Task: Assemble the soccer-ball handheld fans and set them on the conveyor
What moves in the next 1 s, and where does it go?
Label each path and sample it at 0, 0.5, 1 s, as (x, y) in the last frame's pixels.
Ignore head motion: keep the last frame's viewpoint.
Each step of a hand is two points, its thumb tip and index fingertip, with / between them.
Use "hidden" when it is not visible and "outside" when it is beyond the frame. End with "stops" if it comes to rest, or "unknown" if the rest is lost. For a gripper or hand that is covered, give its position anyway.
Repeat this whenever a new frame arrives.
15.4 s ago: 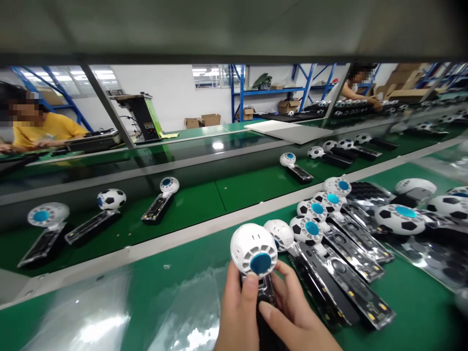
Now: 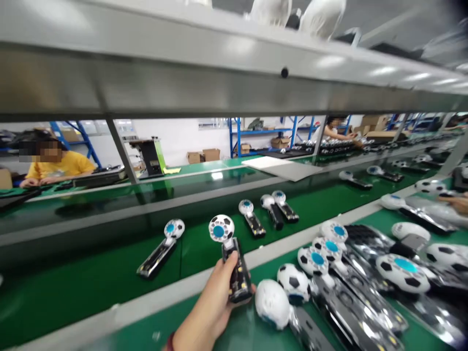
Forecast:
soccer-ball patterned handheld fan: (231, 257) (239, 286) (244, 294)
left hand: (236, 250)/(239, 261) (252, 289)/(246, 291) (260, 298)/(241, 284)

